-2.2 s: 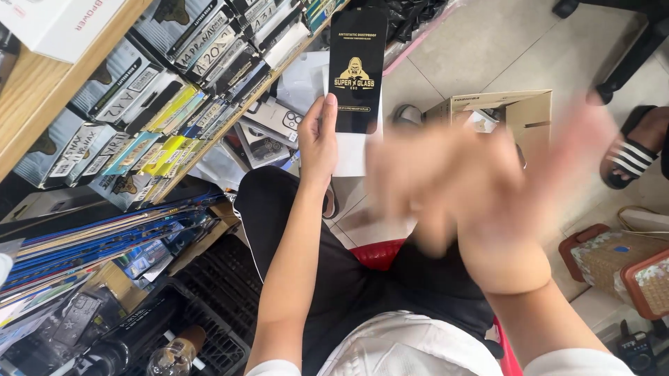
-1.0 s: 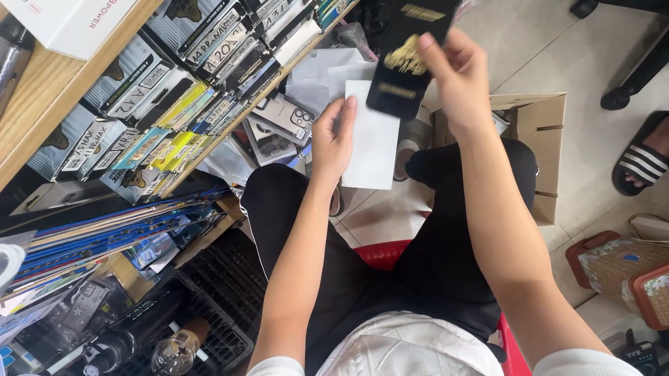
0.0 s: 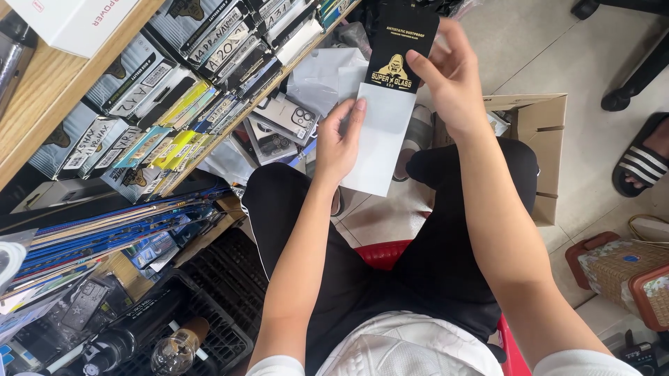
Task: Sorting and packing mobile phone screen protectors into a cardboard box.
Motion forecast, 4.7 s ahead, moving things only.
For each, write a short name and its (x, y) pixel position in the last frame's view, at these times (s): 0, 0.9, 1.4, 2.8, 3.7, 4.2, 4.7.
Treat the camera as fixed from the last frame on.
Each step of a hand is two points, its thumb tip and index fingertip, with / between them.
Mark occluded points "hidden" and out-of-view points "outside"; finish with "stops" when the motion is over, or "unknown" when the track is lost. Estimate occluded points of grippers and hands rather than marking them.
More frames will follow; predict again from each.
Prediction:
white paper sleeve: (376, 140) (375, 141) (496, 69) hidden hidden hidden hidden
black Super Glass screen protector: hidden hidden hidden hidden hidden (407, 51) (454, 26)
left hand: (362, 103)/(370, 119) (358, 102)/(370, 113) (348, 100)/(367, 101) (363, 109)/(373, 98) (374, 103)/(345, 55) (381, 107)/(377, 115) (360, 104)/(361, 117)
right hand: (410, 53)/(418, 26) (380, 100)/(382, 99) (556, 51)/(565, 57) (550, 51)/(542, 50) (383, 68)/(375, 75) (417, 31)/(410, 39) outside

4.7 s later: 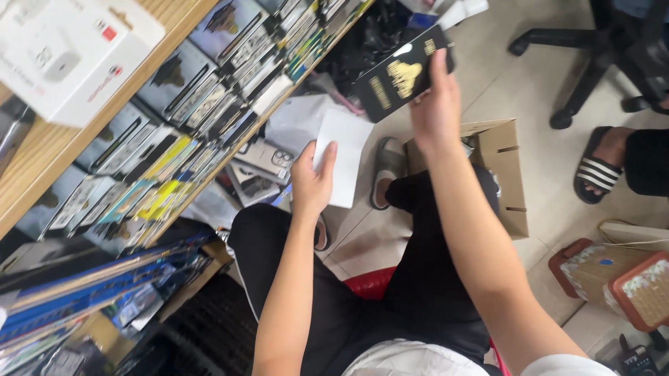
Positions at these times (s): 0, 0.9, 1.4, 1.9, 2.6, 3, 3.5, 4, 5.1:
black Super Glass screen protector: (405, 75) (342, 104) (345, 107) (341, 104) (341, 104) (329, 102) (343, 106) (319, 100) (340, 104)
white paper sleeve: (343, 157) (338, 173) (340, 174) (338, 172) (339, 172) (333, 170) (340, 174) (329, 171) (336, 178)
left hand: (333, 145)/(335, 156) (324, 143)/(327, 156) (327, 143)/(323, 163) (325, 142)/(329, 155) (325, 143)/(329, 155) (316, 142)/(315, 160) (324, 143)/(322, 162) (308, 141)/(309, 155) (320, 144)/(323, 157)
right hand: (442, 52)/(427, 43) (332, 141)/(313, 116) (359, 92)/(363, 61) (349, 105)/(342, 75) (347, 114)/(339, 80) (337, 151)/(316, 117) (360, 96)/(361, 68) (337, 158)/(313, 144) (336, 164)/(310, 142)

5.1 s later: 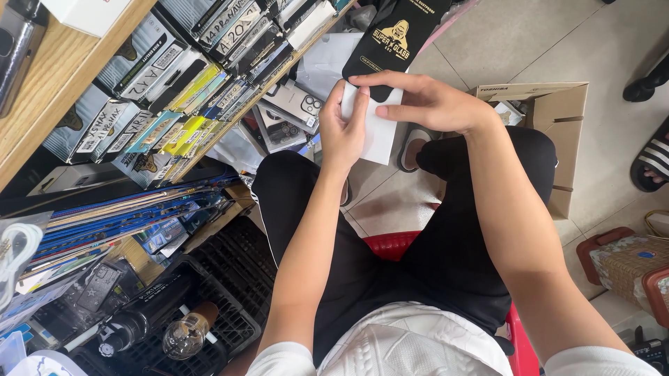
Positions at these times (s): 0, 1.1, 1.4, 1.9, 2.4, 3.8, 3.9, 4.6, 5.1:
black Super Glass screen protector: (393, 40) (400, 45) (390, 40) (389, 39) (367, 34) (407, 50) (400, 50) (406, 48) (392, 44)
white paper sleeve: (376, 129) (382, 126) (379, 122) (378, 122) (366, 118) (382, 130) (381, 129) (383, 128) (374, 128)
left hand: (363, 88)/(364, 104) (369, 88)/(369, 103) (365, 88)/(364, 105) (362, 87)/(364, 102) (346, 84)/(336, 113) (372, 92)/(375, 105) (369, 92)/(371, 103) (374, 90)/(377, 101) (361, 94)/(364, 103)
right hand: (380, 113)/(353, 85) (393, 60)/(384, 18) (405, 51)/(411, 2) (403, 54)/(394, 12) (395, 73)/(377, 38) (420, 30)/outside (401, 54)/outside (423, 27)/outside (394, 75)/(374, 50)

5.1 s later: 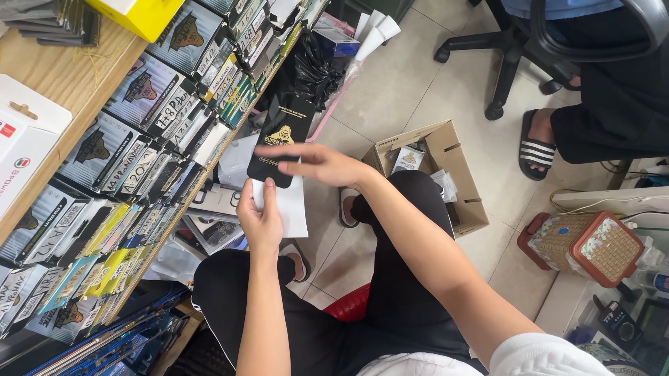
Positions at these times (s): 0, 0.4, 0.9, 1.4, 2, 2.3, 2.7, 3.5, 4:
black Super Glass screen protector: (280, 140) (276, 142) (276, 140) (257, 140) (272, 141) (286, 144) (283, 139) (273, 139) (289, 140)
left hand: (269, 183)/(274, 189) (266, 182)/(272, 187) (265, 181)/(271, 188) (256, 179)/(261, 180) (264, 183)/(267, 185) (273, 181)/(280, 188) (271, 181)/(275, 186) (265, 181)/(270, 184) (278, 180)/(283, 186)
right hand: (279, 168)/(257, 154) (283, 145)/(277, 101) (281, 148)/(265, 119) (278, 190)/(253, 173) (288, 132)/(276, 109) (290, 142)/(287, 97) (282, 194)/(253, 176) (281, 196)/(252, 177) (303, 122)/(308, 98)

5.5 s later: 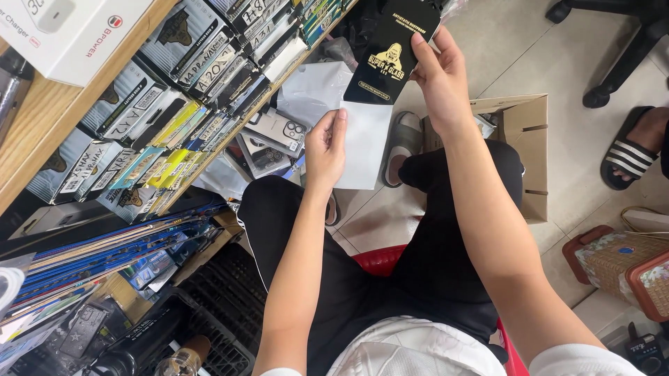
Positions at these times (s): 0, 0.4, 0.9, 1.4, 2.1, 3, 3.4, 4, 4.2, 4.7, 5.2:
black Super Glass screen protector: (392, 56) (371, 76) (362, 81) hidden hidden hidden hidden hidden hidden hidden hidden
white paper sleeve: (361, 146) (360, 148) (357, 150) (348, 145) (400, 88) hidden hidden hidden hidden hidden hidden
stack of white sleeves: (514, 165) (514, 165) (514, 165) (514, 165) (514, 165) (514, 165) (514, 165) (506, 149) (512, 143) (663, 92) (554, 123)
left hand: (343, 113)/(350, 134) (342, 113)/(347, 135) (335, 112)/(340, 136) (323, 109)/(337, 121) (327, 111)/(344, 109) (410, 161)/(404, 151) (405, 158)/(400, 150) (407, 157)/(400, 148) (406, 157)/(399, 149) (437, 140)/(437, 136) (431, 163)/(465, 157)
right hand: (415, 39)/(407, 26) (388, 60)/(385, 48) (380, 69)/(375, 54) (360, 102)/(359, 108) (427, 55)/(427, 60) (518, 180)/(520, 181) (497, 187)/(516, 197) (492, 163)/(507, 167) (496, 162)/(515, 163) (632, 127)/(652, 123) (447, 160)/(459, 138)

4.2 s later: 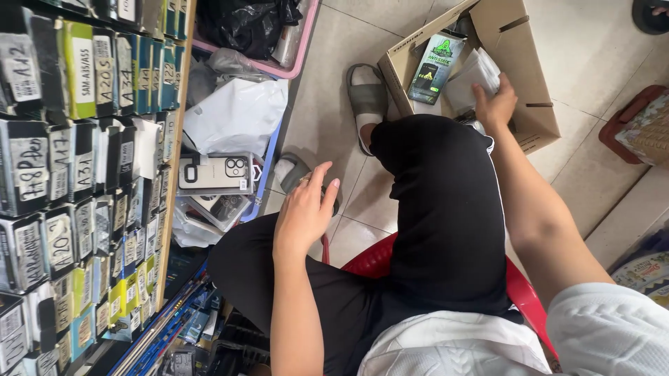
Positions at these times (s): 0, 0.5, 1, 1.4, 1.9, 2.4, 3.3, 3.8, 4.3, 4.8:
stack of white sleeves: (473, 79) (560, 53) (325, 260) (288, 221) (276, 207) (272, 217) (185, 287) (158, 297) (146, 306) (155, 285)
anti-static screen protector retail box: (436, 68) (436, 68) (436, 68) (436, 68) (441, 65) (446, 75) (238, 219) (269, 250) (300, 261) (281, 269)
left hand: (334, 182)/(330, 165) (338, 187)/(347, 163) (302, 286)/(364, 223) (256, 207)/(304, 167) (245, 185)/(276, 134) (244, 199)/(254, 161) (144, 298)/(133, 246) (121, 311)/(95, 268) (102, 321)/(108, 279) (114, 301)/(92, 264)
right hand: (476, 84)/(501, 74) (615, 47)/(653, 17) (335, 249)/(339, 215) (457, 69)/(457, 70) (434, 79)/(451, 75) (448, 84)/(459, 82) (239, 207)/(231, 170) (243, 217)/(275, 216) (274, 223)/(307, 229) (254, 233)/(282, 240)

